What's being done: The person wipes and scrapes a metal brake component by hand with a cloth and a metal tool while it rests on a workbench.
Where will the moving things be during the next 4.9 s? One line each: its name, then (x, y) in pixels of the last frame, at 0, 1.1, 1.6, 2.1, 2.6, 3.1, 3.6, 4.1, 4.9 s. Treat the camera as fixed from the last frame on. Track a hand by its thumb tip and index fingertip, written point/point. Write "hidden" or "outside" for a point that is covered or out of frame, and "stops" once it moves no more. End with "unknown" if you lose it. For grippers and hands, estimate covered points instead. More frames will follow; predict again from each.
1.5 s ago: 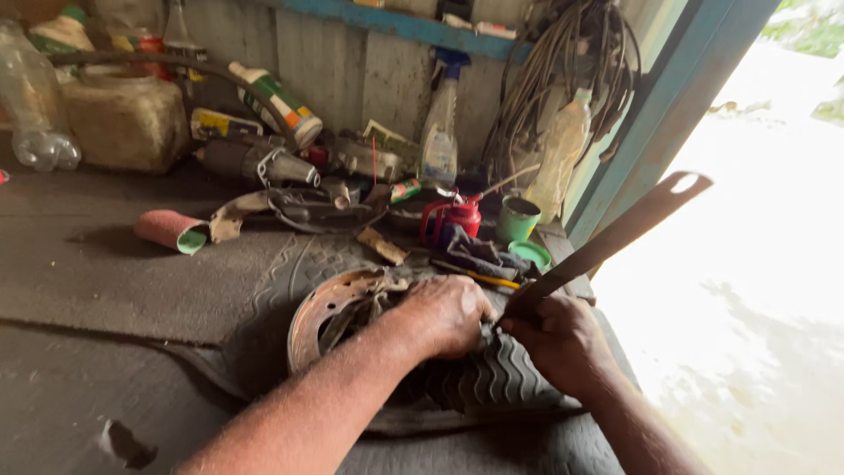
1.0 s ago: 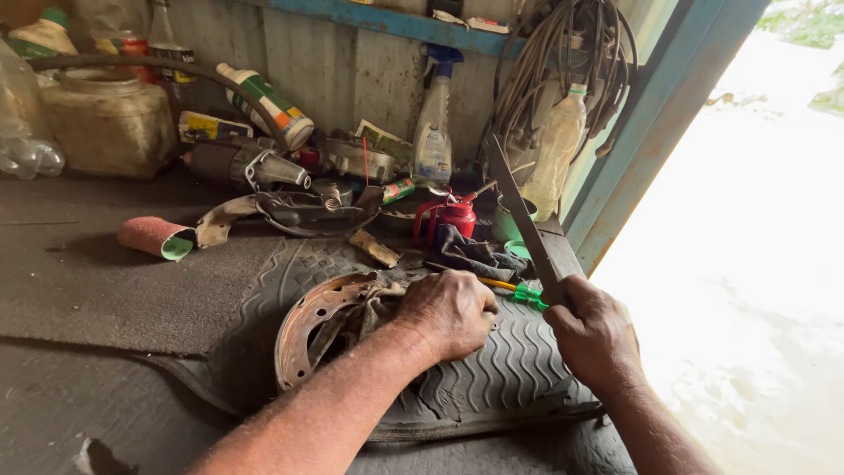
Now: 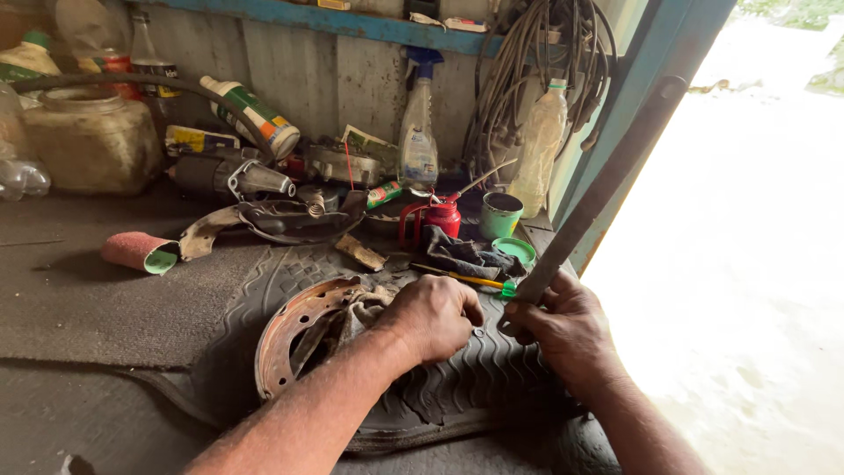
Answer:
long flat metal blade: (593, 201) (557, 192) (595, 201) (584, 190) (594, 212) (517, 242) (518, 200) (536, 200) (568, 195)
left hand: (458, 323)/(479, 321) (448, 340)/(453, 338) (448, 327)/(472, 322) (457, 322)/(472, 315) (448, 325)/(469, 321) (435, 336)/(439, 331) (433, 341)/(437, 336) stops
right hand: (511, 305)/(518, 292) (494, 302)/(499, 288) (514, 291)/(519, 281) (507, 297)/(512, 285) (491, 306)/(492, 295) (485, 325)/(487, 318) (479, 313)/(482, 300) (493, 299)/(496, 290) (502, 297)/(508, 291)

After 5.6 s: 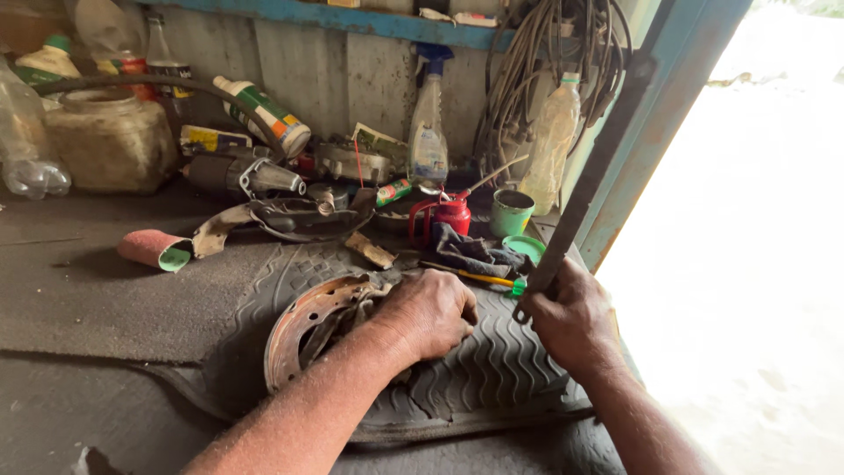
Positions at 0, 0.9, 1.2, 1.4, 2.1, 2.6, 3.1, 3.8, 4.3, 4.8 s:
long flat metal blade: (587, 187) (437, 204) stops
dirty beige cloth: (353, 318) (353, 318) (382, 299) (486, 261) (446, 290) hidden hidden (539, 315) stops
left hand: (470, 334)/(473, 321) (392, 221)/(388, 231) (389, 229)/(387, 238) (397, 238)/(398, 250) (394, 233)/(398, 242) (405, 260)/(403, 267) (390, 252)/(391, 261) (379, 246)/(369, 251) (343, 306)/(349, 279) (347, 307)/(356, 285)
right hand: (529, 294)/(530, 285) (423, 335)/(428, 310) (437, 303)/(433, 286) (520, 257)/(508, 251) (456, 271)/(463, 275) (410, 306)/(418, 276) (478, 281)/(478, 265) (444, 291)/(440, 292) (449, 292)/(457, 295) (446, 290)/(452, 292)

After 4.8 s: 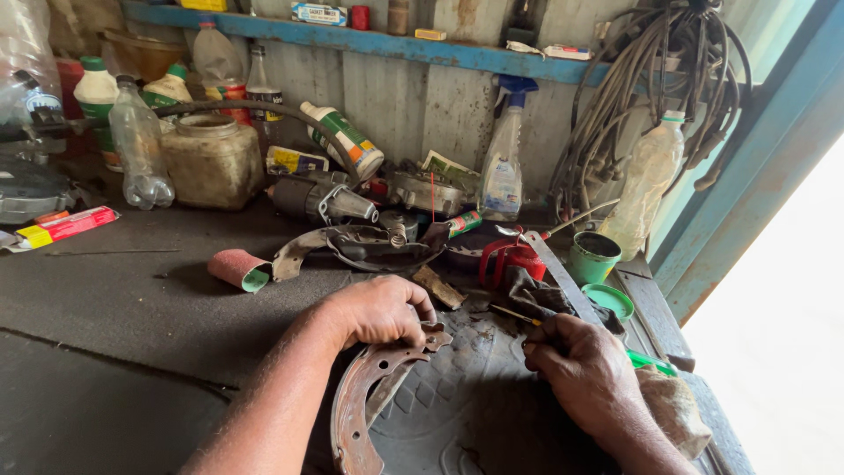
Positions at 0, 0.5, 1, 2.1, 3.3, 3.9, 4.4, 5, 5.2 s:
rusty curved brake shoe: (361, 377) (373, 377) (375, 374) (408, 389) stops
left hand: (418, 352)/(428, 327) (430, 333)/(434, 317) (443, 322)/(441, 330) (471, 341)/(486, 329) (478, 340)/(484, 324) (475, 341)/(482, 323) (479, 340)/(484, 326) (467, 332)/(471, 323) (462, 331)/(464, 323)
right hand: (528, 348)/(534, 350) (479, 334)/(471, 336) (506, 326)/(500, 333) (506, 348)/(513, 338) (497, 353)/(499, 338) (499, 361)/(493, 348) (513, 354)/(512, 339) (565, 330)/(562, 324) (557, 365)/(561, 358)

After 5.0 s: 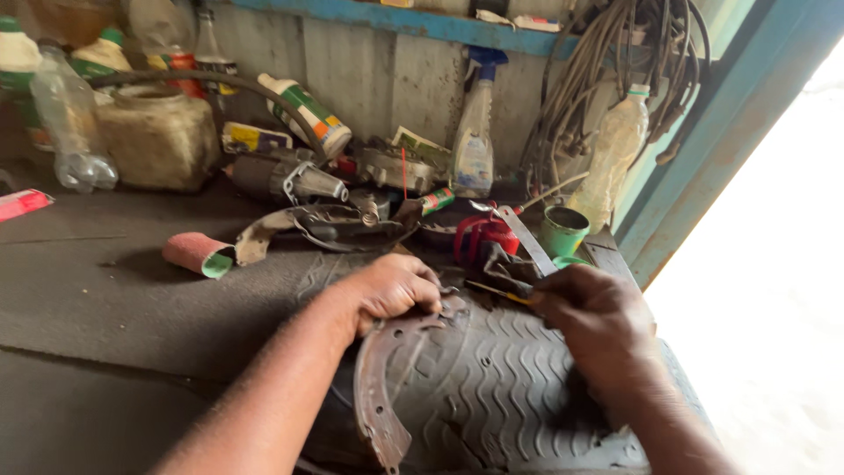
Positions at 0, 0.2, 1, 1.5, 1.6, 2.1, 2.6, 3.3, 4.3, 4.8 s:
dirty beige cloth: (589, 402) (589, 402) (589, 402) (589, 402) (589, 402) (610, 399) (544, 334) (509, 338) (488, 360) (505, 371)
rusty curved brake shoe: (374, 359) (371, 357) (382, 415) stops
small metal ring clip: (485, 362) (485, 362) (494, 307) (496, 302) (496, 301) (483, 295) hidden hidden (487, 294) (485, 294)
left hand: (436, 305)/(439, 297) (431, 304)/(432, 296) (414, 291)/(424, 284) (488, 304)/(482, 304) (487, 306)/(482, 307) (473, 296)/(461, 304) (478, 307)/(467, 314) (480, 296)/(475, 303) (479, 301)/(468, 309) (477, 295)/(468, 307)
right hand: (530, 299)/(527, 293) (522, 333)/(526, 326) (502, 305)/(497, 314) (510, 300)/(501, 305) (507, 299)/(500, 305) (556, 303)/(564, 295) (543, 288)/(548, 282) (518, 296)/(521, 288) (488, 301)/(481, 296) (496, 304)/(487, 300)

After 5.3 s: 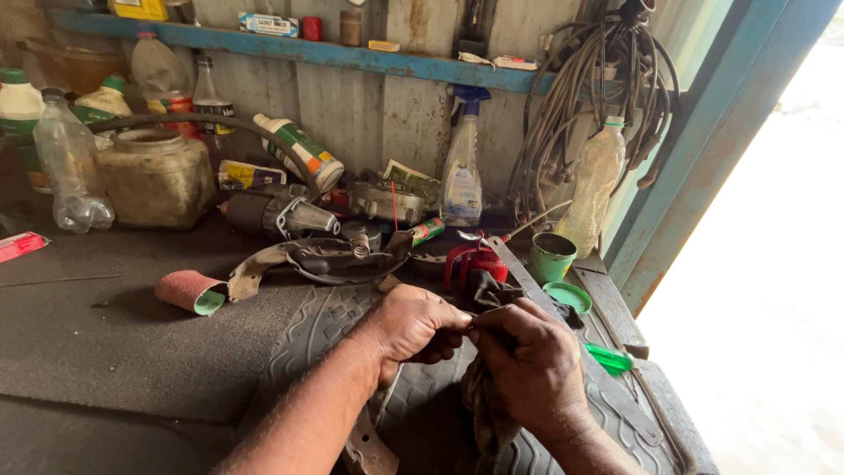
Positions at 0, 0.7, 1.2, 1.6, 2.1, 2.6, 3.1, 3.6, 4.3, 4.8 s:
long flat metal blade: (567, 330) (567, 330) (567, 330) (567, 330) (567, 330) (567, 330) (567, 330) (565, 334) (640, 245) (666, 282)
dirty beige cloth: (488, 402) (484, 392) (482, 406) (464, 408) (464, 408) (478, 447) hidden hidden hidden hidden
small metal ring clip: (472, 322) hidden hidden hidden (494, 332) hidden hidden hidden hidden (539, 390)
left hand: (468, 317)/(461, 331) (463, 326)/(456, 337) (467, 318)/(459, 329) (470, 301)/(466, 313) (482, 327)/(473, 332) (497, 412)/(509, 401) (485, 402)/(509, 388) (467, 414)/(518, 401) (463, 424)/(520, 407) (467, 427)/(510, 404)
right hand: (475, 334)/(480, 324) (484, 324)/(482, 317) (480, 341)/(477, 335) (510, 322)/(498, 314) (498, 336)/(492, 335) (557, 355)/(557, 361) (535, 395)/(543, 387) (577, 384)/(590, 372) (558, 322)/(566, 301) (555, 375)/(561, 363)

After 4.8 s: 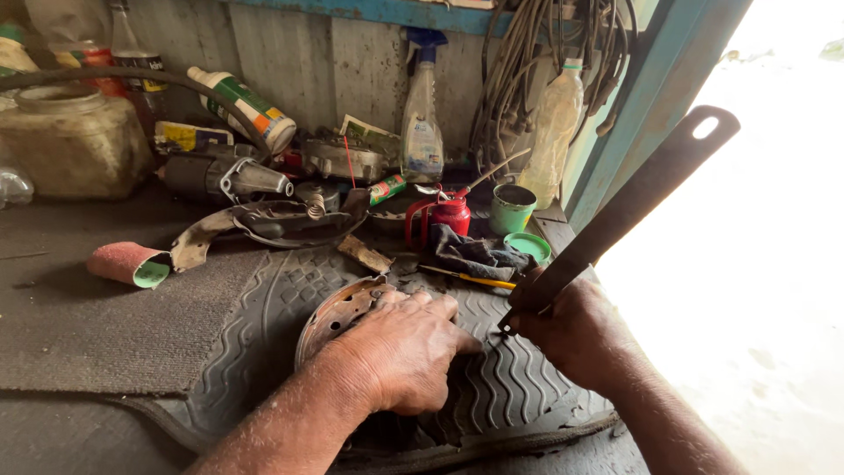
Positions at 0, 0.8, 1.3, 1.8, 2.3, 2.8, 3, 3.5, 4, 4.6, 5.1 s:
long flat metal blade: (613, 218) (594, 203) (597, 201) (578, 210) (586, 209) (569, 206) (598, 206) (573, 217) (581, 200) (583, 201) (687, 192)
left hand: (427, 379)/(470, 354) (435, 378)/(443, 356) (436, 382)/(439, 363) (439, 380)/(437, 365) (437, 382)/(438, 368) (434, 379)/(434, 364) (433, 382)/(440, 366) (434, 380)/(433, 367) (439, 379)/(438, 366) (430, 382)/(431, 367) (420, 368)/(463, 349)
right hand: (513, 321)/(518, 309) (490, 323)/(493, 310) (493, 311)/(500, 306) (499, 311)/(504, 301) (508, 318)/(515, 316) (502, 321)/(514, 318) (501, 321)/(509, 313) (502, 310)/(512, 311) (496, 317)/(505, 307) (491, 315)/(497, 307) (544, 291)/(543, 286)

